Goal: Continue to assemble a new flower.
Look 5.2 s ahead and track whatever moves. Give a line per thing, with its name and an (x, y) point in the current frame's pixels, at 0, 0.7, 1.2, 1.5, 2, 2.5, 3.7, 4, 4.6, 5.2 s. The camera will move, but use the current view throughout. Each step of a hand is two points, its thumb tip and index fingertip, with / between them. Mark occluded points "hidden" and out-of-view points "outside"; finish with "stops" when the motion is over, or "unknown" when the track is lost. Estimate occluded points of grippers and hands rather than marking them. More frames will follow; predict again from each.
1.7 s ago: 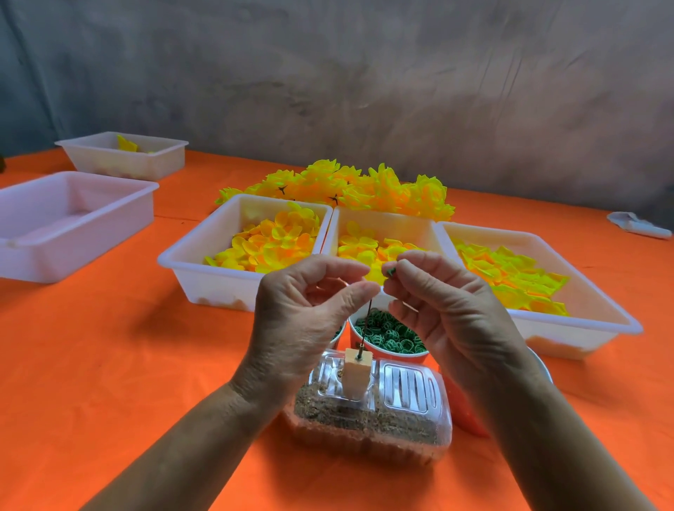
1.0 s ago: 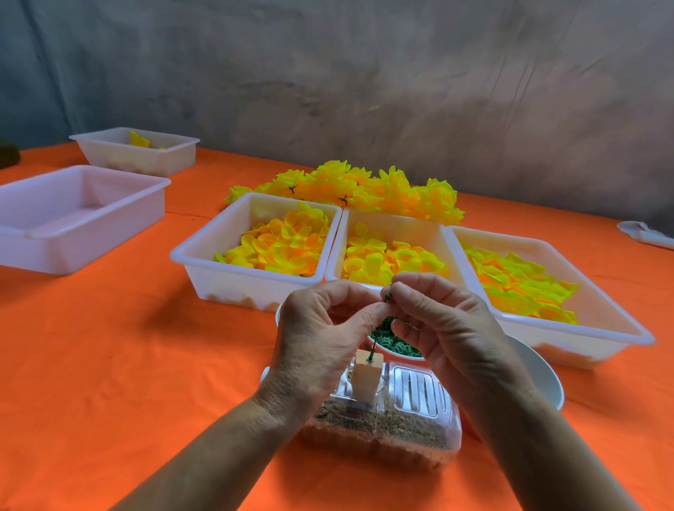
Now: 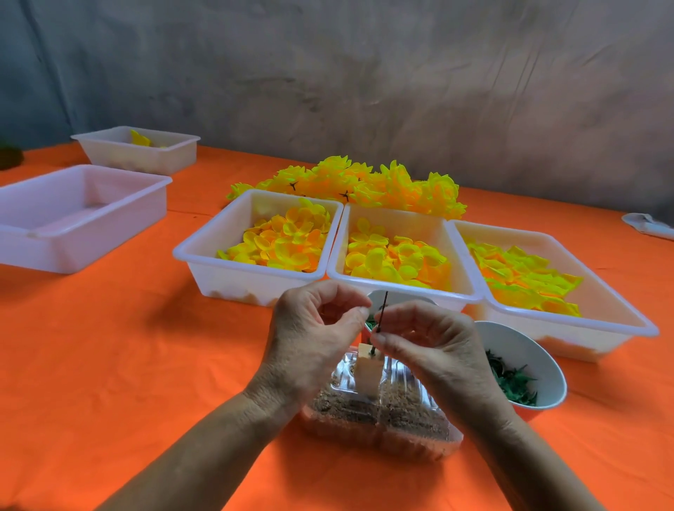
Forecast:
small yellow four-lobed petal piece: hidden hidden hidden hidden (319, 208) (399, 218) (393, 276) (392, 278) (390, 292) (390, 299)
left hand: (363, 308)/(372, 306) (285, 257)/(288, 257) (276, 272)/(279, 265) (279, 265)/(281, 258) (314, 222)/(305, 219) (396, 248)/(389, 236) (378, 290)/(373, 251) (384, 302)/(367, 301) (390, 302)/(386, 298) (379, 290)/(365, 252)
right hand: (367, 341)/(371, 328) (368, 341)/(368, 326) (370, 342)/(372, 330) (370, 340)/(371, 328) (371, 344)/(370, 326) (428, 248)/(414, 233) (396, 279)/(392, 278) (395, 284)/(388, 282) (399, 300)/(389, 294) (395, 302)/(384, 296)

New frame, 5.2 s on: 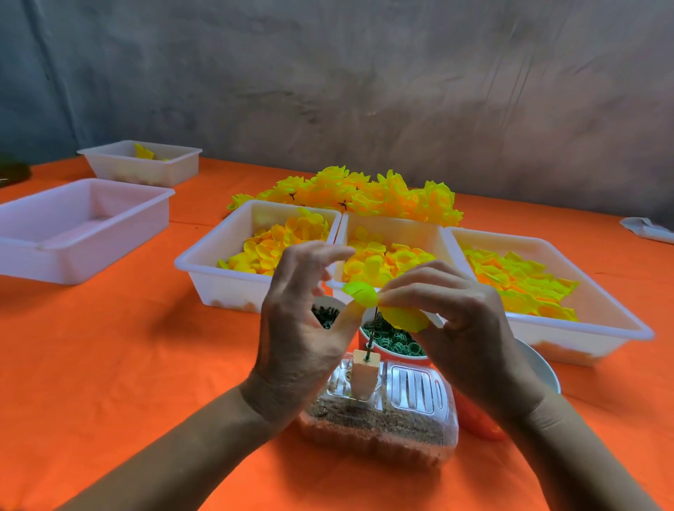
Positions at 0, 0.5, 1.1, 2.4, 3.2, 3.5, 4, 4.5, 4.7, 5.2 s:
small yellow four-lobed petal piece: (381, 303) (378, 306) (379, 310) (382, 310) (379, 323) (374, 341) (375, 340) (376, 339) (376, 334) (371, 342)
left hand: (371, 296)/(356, 259) (369, 296)/(360, 292) (363, 289)/(358, 295) (364, 291)/(360, 298) (357, 303)/(356, 300) (360, 314)/(355, 323) (366, 317)/(358, 324) (365, 323)/(359, 327) (364, 322)/(361, 328) (367, 330)/(359, 317)
right hand: (387, 307)/(376, 300) (395, 305)/(388, 301) (393, 300)/(388, 302) (390, 308)/(389, 307) (391, 317)/(386, 309) (381, 328)/(380, 335) (383, 329)/(379, 332) (383, 332)/(382, 334) (386, 324)/(380, 334) (382, 339)/(383, 328)

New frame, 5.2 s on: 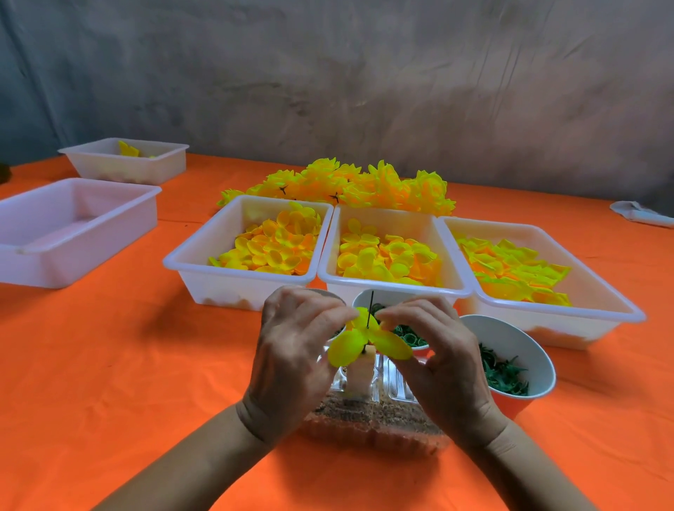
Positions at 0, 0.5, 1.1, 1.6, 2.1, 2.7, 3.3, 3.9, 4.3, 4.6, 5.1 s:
small yellow four-lobed petal piece: (366, 336) (369, 317) (369, 319) (369, 322) (374, 321) (369, 332) (367, 333) (366, 330) (365, 329) (363, 333) (362, 346)
left hand: (361, 324)/(353, 311) (365, 309)/(364, 312) (358, 319)/(365, 307) (363, 320)/(356, 303) (357, 314)/(348, 310) (369, 299)/(365, 311) (365, 324)/(359, 304) (364, 327)/(354, 300) (364, 328)/(356, 303) (356, 321)/(356, 306) (356, 332)/(343, 314)
right hand: (377, 333)/(378, 322) (373, 315)/(370, 328) (368, 328)/(369, 332) (380, 323)/(377, 311) (394, 311)/(378, 302) (376, 324)/(374, 307) (368, 319)/(364, 310) (363, 329)/(366, 308) (364, 335)/(363, 313) (365, 328)/(358, 313) (364, 336)/(370, 318)

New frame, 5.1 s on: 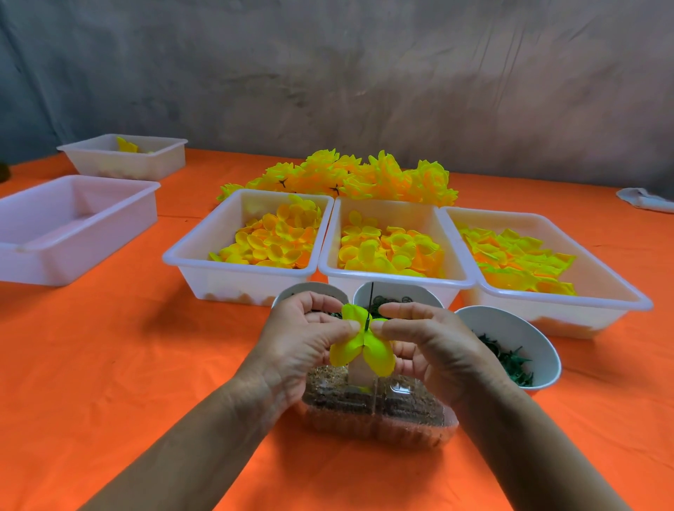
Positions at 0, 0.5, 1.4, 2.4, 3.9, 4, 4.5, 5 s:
left hand: (357, 325)/(343, 308) (377, 327)/(375, 319) (381, 333)/(370, 327) stops
right hand: (365, 330)/(371, 311) (371, 323)/(377, 304) (381, 312)/(370, 310) (373, 299)/(373, 286) (374, 297)/(369, 278) (373, 297)/(370, 276) (365, 299)/(368, 267) (364, 304)/(376, 253)

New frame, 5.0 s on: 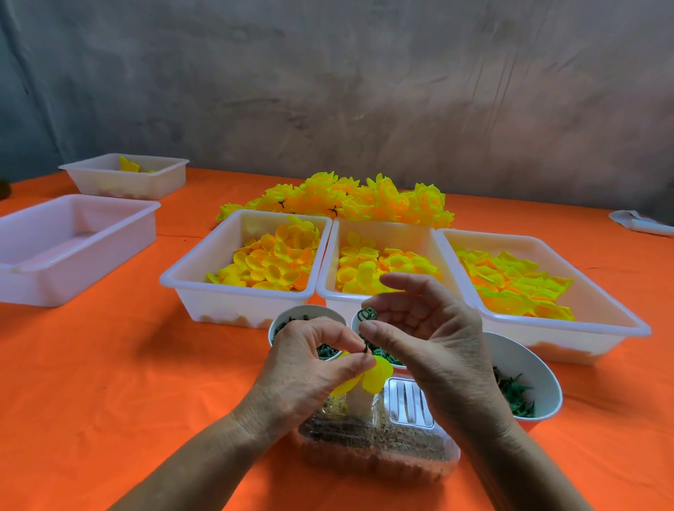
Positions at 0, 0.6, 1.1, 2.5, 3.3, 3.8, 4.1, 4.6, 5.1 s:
small yellow four-lobed petal piece: (366, 374) (366, 374) (359, 380) (362, 381) (368, 386) (368, 388) (373, 382) (368, 375) (362, 367)
green plastic ring spacer: (366, 315) (365, 324) (363, 349) (366, 347) (366, 356) hidden hidden hidden hidden
larger yellow four-lobed petal piece: hidden hidden hidden hidden hidden hidden hidden (371, 277) (372, 260)
left hand: (377, 357)/(368, 357) (382, 354)/(370, 353) (359, 363)/(362, 333) (371, 356)/(365, 344) (364, 362)/(361, 355) (380, 357)/(376, 348) (378, 358)/(373, 354) (374, 357)/(366, 360) (380, 356)/(370, 356)
right hand: (363, 334)/(375, 280) (352, 338)/(366, 303) (351, 370)/(351, 351) (368, 360)/(361, 339) (359, 364)/(359, 357) (368, 362)/(366, 362) (387, 339)/(388, 343) (376, 282)/(382, 268) (382, 268)/(389, 271)

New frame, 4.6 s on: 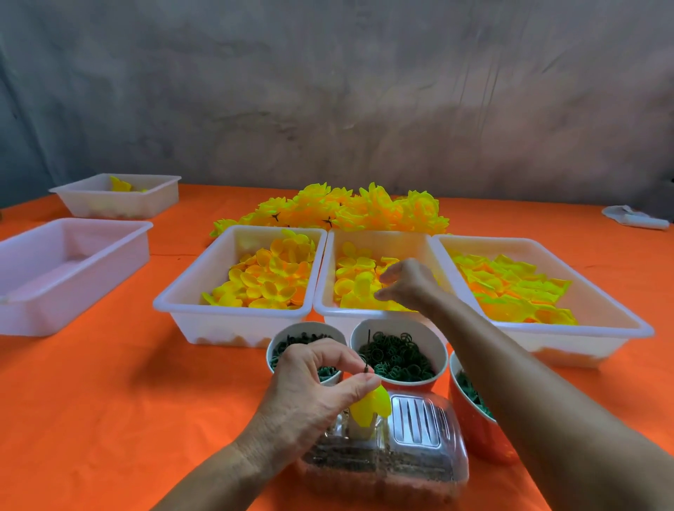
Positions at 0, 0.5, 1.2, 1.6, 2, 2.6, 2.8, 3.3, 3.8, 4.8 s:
small yellow four-lobed petal piece: (370, 405) (362, 397) (372, 408) (368, 413) (365, 414) (366, 416) (366, 419) (370, 432) stops
larger yellow four-lobed petal piece: (369, 290) (369, 273) (379, 290) (366, 325) (364, 334) (363, 351) (362, 358) (366, 365) (366, 391) (366, 377)
left hand: (376, 379)/(368, 384) (382, 378)/(372, 379) (380, 378)/(366, 385) (381, 378)/(375, 390) (381, 376)/(369, 389) (378, 378)/(366, 369) (380, 379)/(371, 374) (341, 346)/(343, 318) (352, 352)/(351, 358) (365, 383)/(357, 373)
right hand: (374, 296)/(380, 281) (380, 280)/(386, 283) (379, 303)/(379, 282) (370, 330)/(362, 329) (374, 340)/(359, 332) (373, 338)/(365, 329) (381, 334)/(367, 324) (384, 338)/(373, 339) (382, 365)/(377, 367) (367, 378)/(372, 382)

